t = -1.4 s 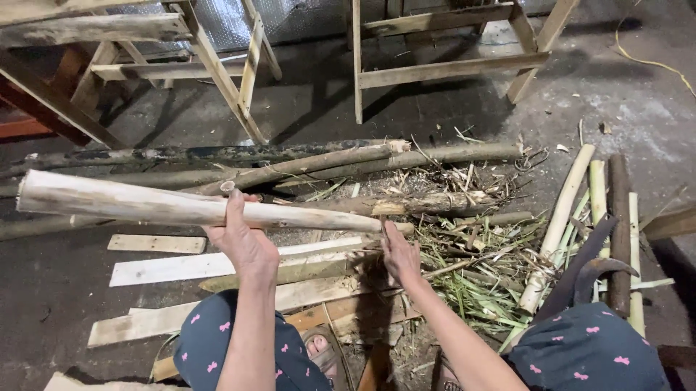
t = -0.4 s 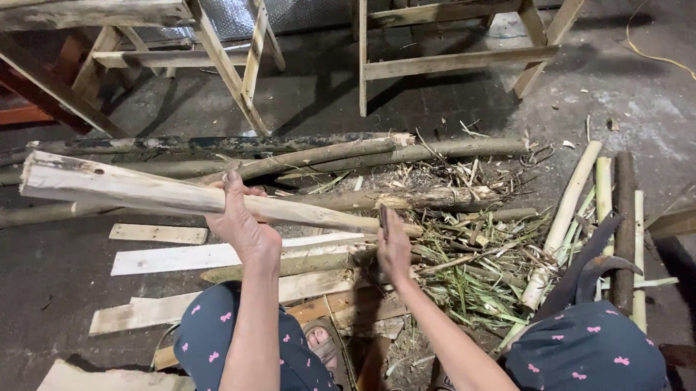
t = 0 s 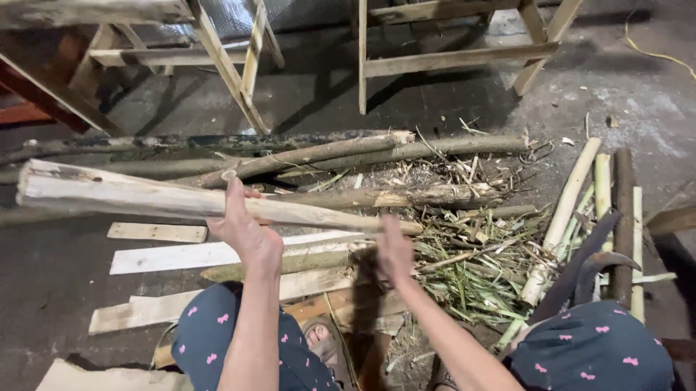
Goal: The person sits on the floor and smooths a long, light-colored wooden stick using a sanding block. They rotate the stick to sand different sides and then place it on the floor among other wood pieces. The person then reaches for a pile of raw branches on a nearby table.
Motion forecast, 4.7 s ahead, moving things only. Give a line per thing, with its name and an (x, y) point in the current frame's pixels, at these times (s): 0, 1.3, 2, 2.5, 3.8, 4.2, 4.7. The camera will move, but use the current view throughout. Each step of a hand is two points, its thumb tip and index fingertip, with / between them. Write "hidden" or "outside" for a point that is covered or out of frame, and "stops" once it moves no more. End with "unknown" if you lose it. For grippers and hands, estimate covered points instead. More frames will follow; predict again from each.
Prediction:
long peeled wooden stick: (228, 206) (230, 216) (229, 218) (235, 211) (247, 211) (248, 222) (258, 213)
dark reddish sanding block: (384, 230) (389, 232) (393, 232) (389, 232) (363, 230) (396, 239) (373, 228)
left hand: (231, 177)/(219, 190) (221, 193)/(195, 209) (229, 190)/(200, 211) (227, 187)/(202, 195) (249, 183)/(243, 193) (243, 191)/(249, 204) (249, 188)/(268, 202)
right hand: (372, 235)/(377, 216) (385, 231)/(387, 218) (387, 234)/(391, 222) (385, 236)/(387, 218) (364, 236)/(360, 219) (394, 233)/(387, 240) (381, 229)/(377, 235)

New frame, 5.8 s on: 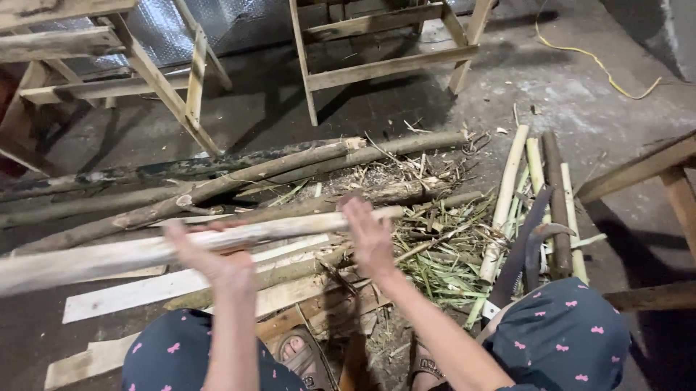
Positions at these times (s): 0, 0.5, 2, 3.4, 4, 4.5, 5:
long peeled wooden stick: (201, 243) (145, 265) (177, 227) (194, 249) (193, 241) (197, 232) (224, 237)
dark reddish sanding block: (348, 212) (402, 228) (363, 209) (325, 246) (344, 240) (390, 240) (386, 216)
left hand: (162, 223)/(193, 233) (86, 259)/(139, 255) (96, 243)/(157, 204) (116, 265)/(168, 239) (123, 245)/(175, 230) (181, 244)/(208, 211) (215, 215)/(240, 219)
right hand: (356, 228)/(342, 205) (397, 225)/(393, 215) (363, 208)/(361, 192) (321, 258)/(317, 228) (347, 247)/(344, 233) (388, 247)/(392, 232) (374, 227)/(384, 199)

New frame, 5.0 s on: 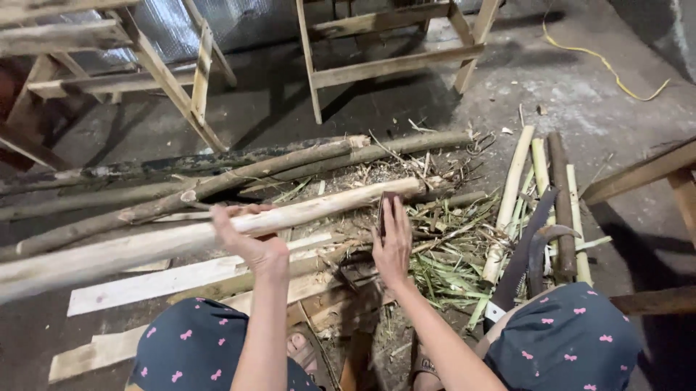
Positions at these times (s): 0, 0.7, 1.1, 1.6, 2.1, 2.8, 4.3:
long peeled wooden stick: (223, 231) (200, 215) (182, 211) (181, 216) (186, 228) (203, 215) (168, 226)
dark reddish sanding block: (386, 214) (319, 175) (270, 185) (348, 164) (392, 161) (397, 140) (368, 166)
left hand: (214, 209)/(239, 213) (144, 199)/(183, 202) (145, 196)/(184, 199) (115, 218)/(162, 212) (86, 230)/(135, 231) (124, 225)/(129, 218) (88, 229)/(124, 222)
right hand: (374, 225)/(385, 197) (322, 185)/(301, 157) (290, 197)/(252, 173) (347, 178)/(326, 148) (394, 164)/(385, 138) (393, 138)/(383, 144) (359, 170)/(358, 141)

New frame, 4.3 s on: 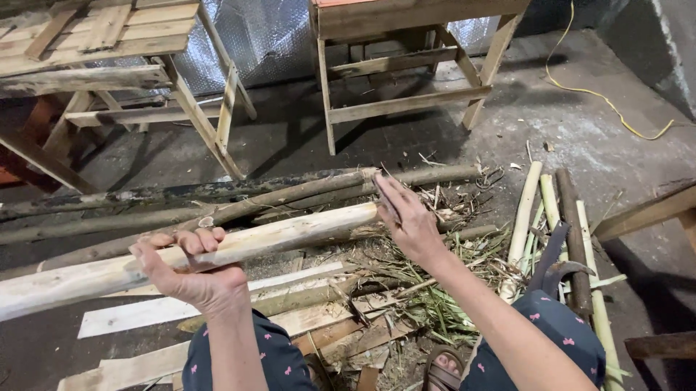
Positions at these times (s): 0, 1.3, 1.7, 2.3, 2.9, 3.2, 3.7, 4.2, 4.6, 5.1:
long peeled wooden stick: (201, 251) (203, 254) (204, 255) (198, 257) (200, 254) (200, 255) (196, 257) (197, 253) (186, 263) (194, 233)
dark reddish sanding block: (386, 198) (370, 215) (370, 215) (415, 191) (369, 215) (367, 208) (405, 192) (323, 230) (396, 190) (389, 210)
left hand: (132, 253)/(162, 247) (153, 240)/(176, 243) (160, 241)/(182, 243) (139, 243)/(162, 246) (157, 240)/(178, 243) (166, 239)/(185, 243) (155, 240)/(173, 245) (168, 234)/(189, 243) (135, 235)/(141, 265) (188, 234)/(219, 218)
right hand: (378, 201)/(377, 173) (351, 225)/(349, 218) (352, 223)/(351, 221) (404, 184)/(407, 187) (355, 223)/(354, 220) (354, 222)/(355, 222) (390, 197)/(393, 196) (326, 239)/(313, 212) (384, 201)/(383, 175) (378, 212)/(374, 189)

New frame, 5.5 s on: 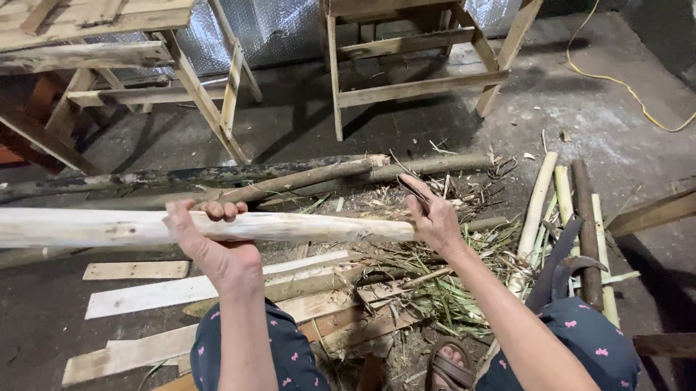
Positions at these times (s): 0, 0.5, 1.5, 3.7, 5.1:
long peeled wooden stick: (212, 227) (225, 223) (258, 221) (417, 231) (411, 236)
dark reddish sanding block: (416, 195) (464, 180) (484, 152) (425, 219) (424, 226)
left hand: (164, 208)/(188, 206) (176, 224)/(209, 214) (233, 207)/(242, 212) unknown
right hand: (408, 197)/(400, 179) (465, 170)/(463, 160) (469, 151)/(479, 122) (422, 245)/(418, 223) (424, 245)/(418, 231)

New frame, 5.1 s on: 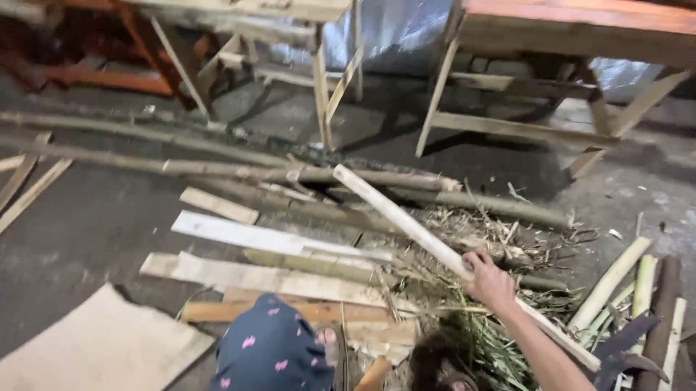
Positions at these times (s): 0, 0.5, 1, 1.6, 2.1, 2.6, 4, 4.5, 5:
long peeled wooden stick: (459, 266) (460, 269) (468, 263) (449, 255) (404, 237) (418, 242) (415, 232) (420, 233) (429, 208)
dark reddish sanding block: (475, 261) (474, 264) (487, 263) (504, 244) (496, 221) (511, 272) hidden hidden (487, 355)
right hand: (468, 279)/(468, 264) (466, 284)/(466, 264) (483, 284)/(478, 260) (508, 279)/(496, 254) (502, 244)/(493, 225) (510, 272)/(510, 263) unknown

